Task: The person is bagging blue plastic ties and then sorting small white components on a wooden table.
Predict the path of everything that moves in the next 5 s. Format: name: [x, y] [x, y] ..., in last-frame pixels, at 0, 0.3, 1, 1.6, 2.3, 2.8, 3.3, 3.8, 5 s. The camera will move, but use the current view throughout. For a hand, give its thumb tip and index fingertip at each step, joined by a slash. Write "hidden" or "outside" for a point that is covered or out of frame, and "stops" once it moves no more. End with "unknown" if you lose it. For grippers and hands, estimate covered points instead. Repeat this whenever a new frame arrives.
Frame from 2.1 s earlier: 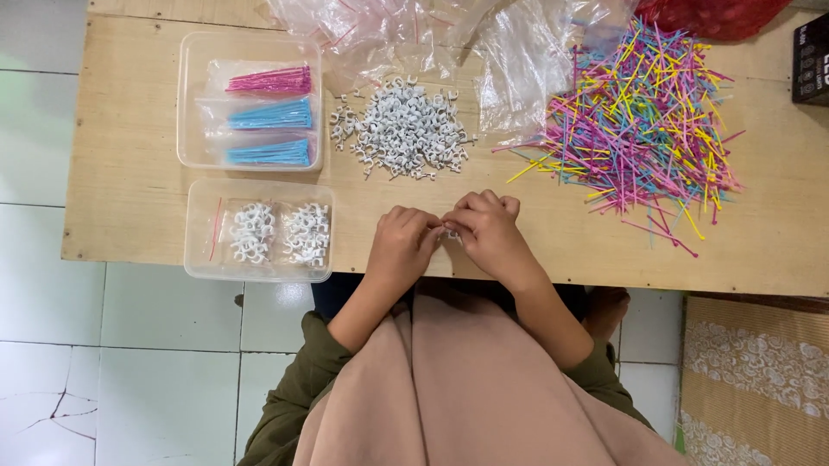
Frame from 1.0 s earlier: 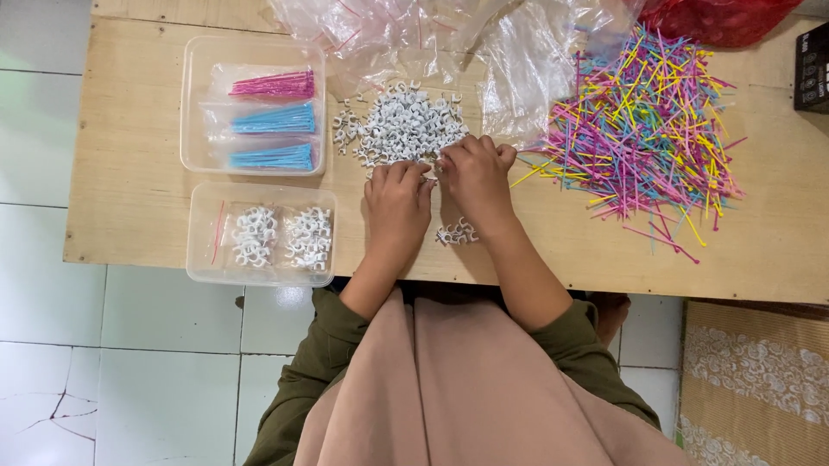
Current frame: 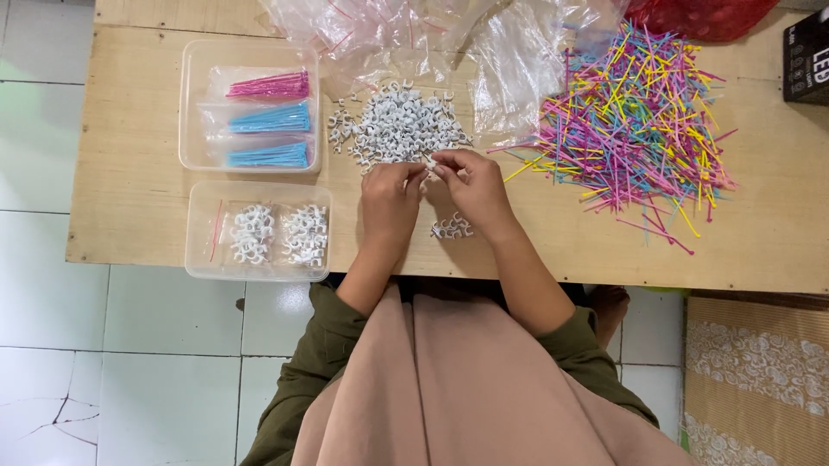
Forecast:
left hand: [425, 174]/[422, 170] [421, 182]/[420, 180] [417, 218]/[414, 211] [419, 187]/[416, 163] [417, 180]/[414, 163] [428, 182]/[425, 168] [430, 219]/[425, 214] [438, 186]/[438, 172] [419, 158]/[420, 153]
right hand: [435, 168]/[430, 157] [428, 178]/[425, 169] [434, 209]/[433, 205] [420, 147]/[415, 139] [415, 146]/[416, 139] [428, 172]/[425, 172] [445, 209]/[438, 208] [466, 177]/[467, 152] [431, 160]/[421, 135]

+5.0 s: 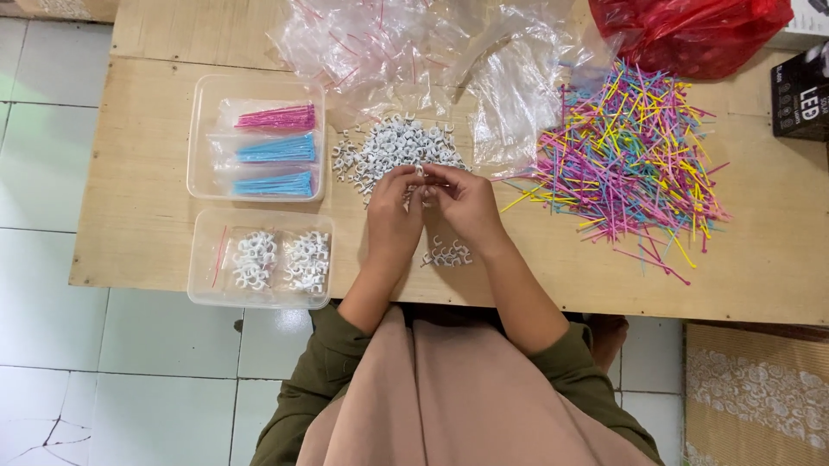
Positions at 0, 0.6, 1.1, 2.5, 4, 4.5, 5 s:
left hand: [421, 189]/[421, 184] [426, 214]/[426, 207] [421, 204]/[420, 193] [427, 234]/[426, 231] [433, 220]/[431, 210] [417, 254]/[416, 249] [415, 219]/[413, 206]
right hand: [432, 191]/[423, 168] [441, 199]/[432, 191] [433, 180]/[432, 174] [477, 211]/[479, 193] [437, 209]/[433, 210] [437, 237]/[434, 235] [433, 189]/[427, 183]

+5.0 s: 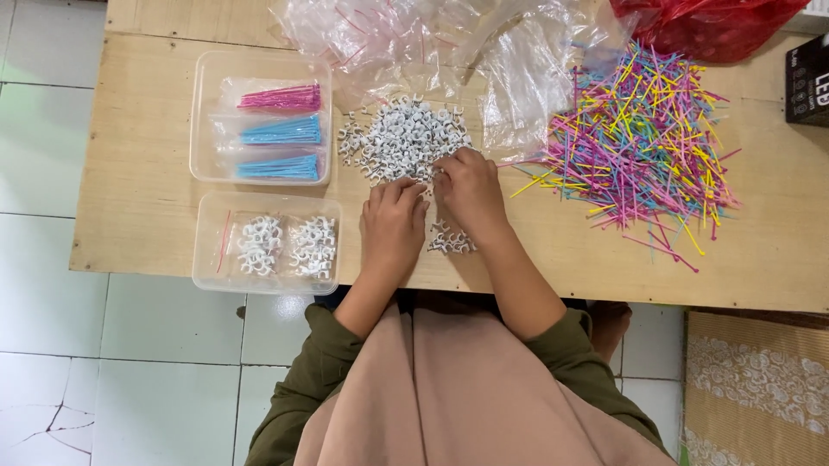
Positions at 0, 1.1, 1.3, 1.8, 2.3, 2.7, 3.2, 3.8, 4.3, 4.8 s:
white cable clip: hidden [449, 207] [441, 224] hidden hidden hidden hidden hidden hidden hidden
left hand: [424, 205]/[422, 191] [428, 215]/[428, 201] [427, 234]/[429, 223] [399, 213]/[391, 194] [397, 203]/[380, 174] [401, 205]/[386, 175] [402, 200]/[389, 176] [434, 229]/[437, 211] [444, 267]/[444, 232] [445, 215]/[439, 192]
right hand: [441, 175]/[435, 168] [449, 203]/[447, 202] [456, 231]/[450, 228] [421, 194]/[417, 191] [410, 176]/[402, 166] [406, 175]/[403, 168] [426, 162]/[421, 159] [434, 222]/[436, 220] [461, 254]/[465, 239] [464, 219]/[462, 199]

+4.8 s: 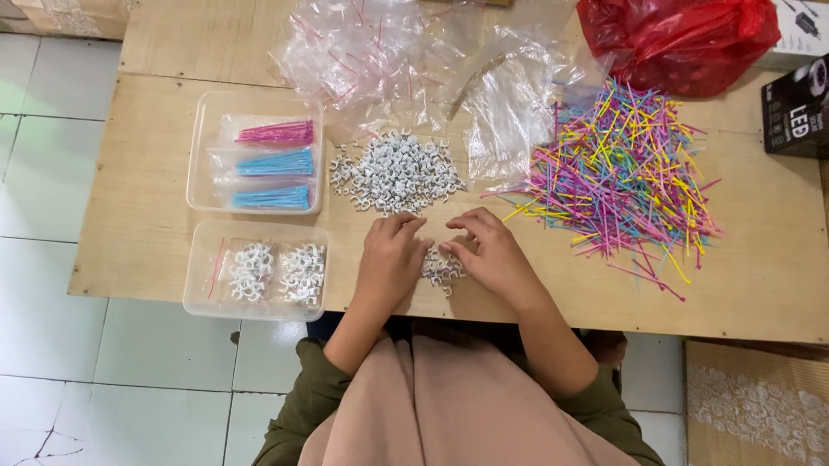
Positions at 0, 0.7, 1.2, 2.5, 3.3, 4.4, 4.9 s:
small clear zip bag: hidden hidden hidden [405, 236] [422, 282] [421, 304] [401, 280]
left hand: [430, 242]/[423, 220] [401, 197]/[371, 170] [403, 191]/[374, 164] [427, 252]/[393, 214] [439, 299]/[427, 248] [439, 318]/[440, 280] [411, 286]/[409, 261]
right hand: [448, 246]/[446, 227] [352, 132]/[341, 106] [352, 143]/[356, 129] [418, 242]/[408, 242] [429, 302]/[434, 299] [441, 314]/[437, 313] [462, 278]/[462, 255]

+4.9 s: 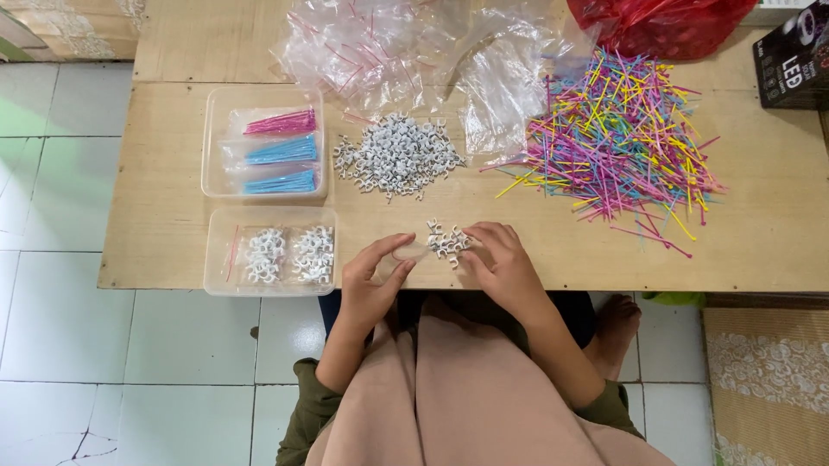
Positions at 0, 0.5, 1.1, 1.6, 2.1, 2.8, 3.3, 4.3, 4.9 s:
small clear zip bag: [404, 255] [411, 249] [424, 250] [446, 254] [418, 249] [442, 255] [430, 253] [418, 248] [431, 249]
left hand: [414, 261]/[411, 236] [419, 262]/[410, 231] [433, 261]/[423, 231] [463, 268]/[454, 231] [424, 257]/[414, 229] [451, 266]/[442, 235] [435, 259]/[429, 230] [421, 261]/[414, 221] [435, 259]/[429, 224]
right hand: [465, 254]/[463, 231] [458, 246]/[461, 234] [483, 226]/[482, 223] [465, 245]/[460, 238] [476, 254]/[475, 234] [498, 234]/[488, 242] [483, 234]/[477, 230] [482, 247]/[486, 236] [476, 234]/[470, 228]

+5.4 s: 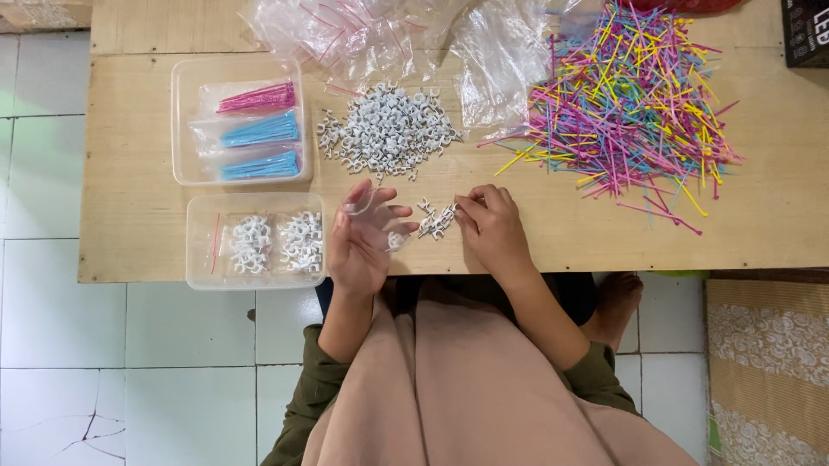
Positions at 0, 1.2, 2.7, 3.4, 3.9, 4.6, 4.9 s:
small clear zip bag: [377, 223] [407, 228] [394, 240] [413, 249] [397, 248] [413, 252] [408, 251]
left hand: [342, 215]/[364, 180] [408, 239]/[402, 203] [403, 248]/[387, 215] [420, 261]/[411, 226] [404, 254]/[394, 223] [426, 262]/[416, 227] [417, 256]/[407, 223]
right hand: [458, 212]/[457, 201] [478, 195]/[469, 188] [451, 216]/[446, 209] [435, 238]/[428, 228] [445, 223]/[443, 215] [428, 250]/[428, 244] [457, 227]/[451, 221]

